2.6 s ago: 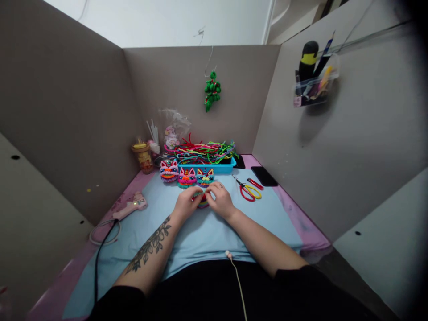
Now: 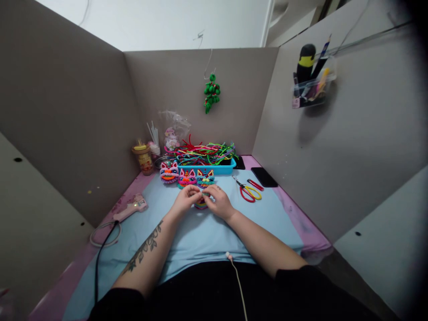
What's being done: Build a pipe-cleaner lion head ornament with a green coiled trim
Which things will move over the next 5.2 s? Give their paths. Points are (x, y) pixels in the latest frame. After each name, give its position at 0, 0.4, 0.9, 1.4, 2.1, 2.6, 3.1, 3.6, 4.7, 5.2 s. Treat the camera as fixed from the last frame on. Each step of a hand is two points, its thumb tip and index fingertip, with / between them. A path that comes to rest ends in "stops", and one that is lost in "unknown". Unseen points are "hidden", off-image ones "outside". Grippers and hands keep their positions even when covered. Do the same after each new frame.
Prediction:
mint green coiled pipe cleaner: (202, 192) (202, 192) (203, 193) (203, 192) (203, 191) (203, 189) (203, 189) (203, 190) (193, 184) (185, 183)
left hand: (203, 194)/(198, 192) (202, 195)/(199, 191) (205, 198)/(201, 195) (202, 197)/(200, 191) (201, 194)/(201, 193) (198, 191)/(195, 188) (198, 189)/(197, 187) (198, 190)/(197, 188) (194, 186)/(195, 185) (187, 184)/(188, 182)
right hand: (206, 196)/(202, 194) (205, 199)/(203, 198) (206, 201)/(203, 200) (208, 195)/(206, 192) (207, 194)/(205, 193) (210, 191)/(209, 187) (210, 190)/(210, 187) (211, 191)/(209, 188) (209, 187)/(208, 179) (206, 150)/(203, 148)

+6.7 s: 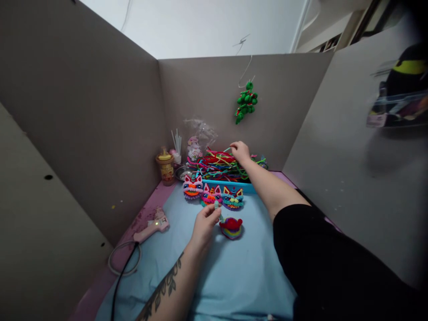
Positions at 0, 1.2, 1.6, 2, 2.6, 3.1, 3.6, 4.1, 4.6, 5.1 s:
mint green coiled pipe cleaner: (219, 211) (216, 213) (212, 215) (238, 188) (222, 199) (223, 221) (237, 229) (248, 239) (226, 223) (235, 220)
long mint green pipe cleaner: (226, 150) (249, 158) (241, 171) (244, 174) (232, 169) (229, 190) (246, 216) (258, 209) (263, 204) (267, 201)
left hand: (222, 209)/(220, 207) (218, 205)/(215, 205) (218, 204)/(215, 202) (253, 187)/(248, 185) (230, 188)/(226, 189) (233, 205)/(232, 205) (244, 209)/(245, 210) (264, 223)/(262, 221) (233, 205)/(232, 207) (247, 220)/(245, 222)
right hand: (232, 149)/(229, 148) (241, 152)/(238, 149) (241, 163)/(240, 165) (243, 161)/(239, 164) (243, 171)/(240, 171) (253, 204)/(245, 199) (259, 235)/(248, 235) (262, 242)/(254, 243) (297, 201)/(292, 199) (250, 227)/(246, 224)

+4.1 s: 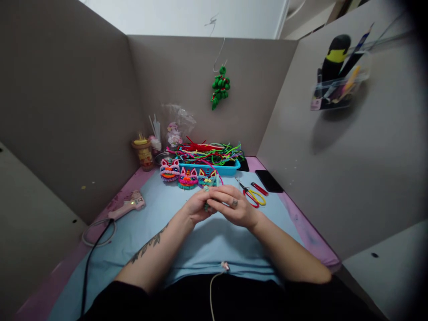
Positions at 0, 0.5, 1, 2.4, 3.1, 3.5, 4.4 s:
mint green coiled pipe cleaner: (207, 206) (193, 198) (199, 194) (178, 186) (195, 195) hidden hidden
long mint green pipe cleaner: (216, 181) (224, 179) (228, 177) (213, 179) (216, 185) (227, 179) (237, 191)
left hand: (219, 192)/(220, 192) (199, 182)/(201, 185) (209, 192)/(209, 195) (182, 182)/(183, 184) (203, 194)/(204, 196) (200, 185)/(199, 187) (211, 198)/(209, 197)
right hand: (216, 206)/(208, 207) (248, 173)/(246, 173) (213, 199)/(210, 197) (245, 181)/(241, 177) (211, 197)/(203, 193) (251, 175)/(249, 171) (214, 196)/(212, 197)

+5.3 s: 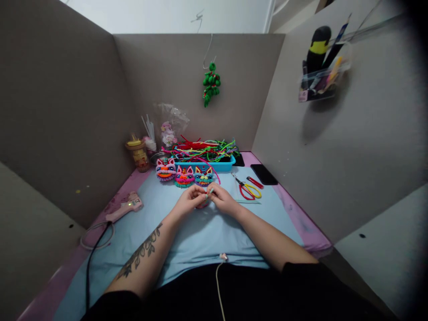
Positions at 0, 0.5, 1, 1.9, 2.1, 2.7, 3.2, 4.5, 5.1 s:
long mint green pipe cleaner: (235, 201) (233, 200) (233, 200) (240, 206) (240, 206) (237, 202) (238, 190) (241, 206) (244, 208)

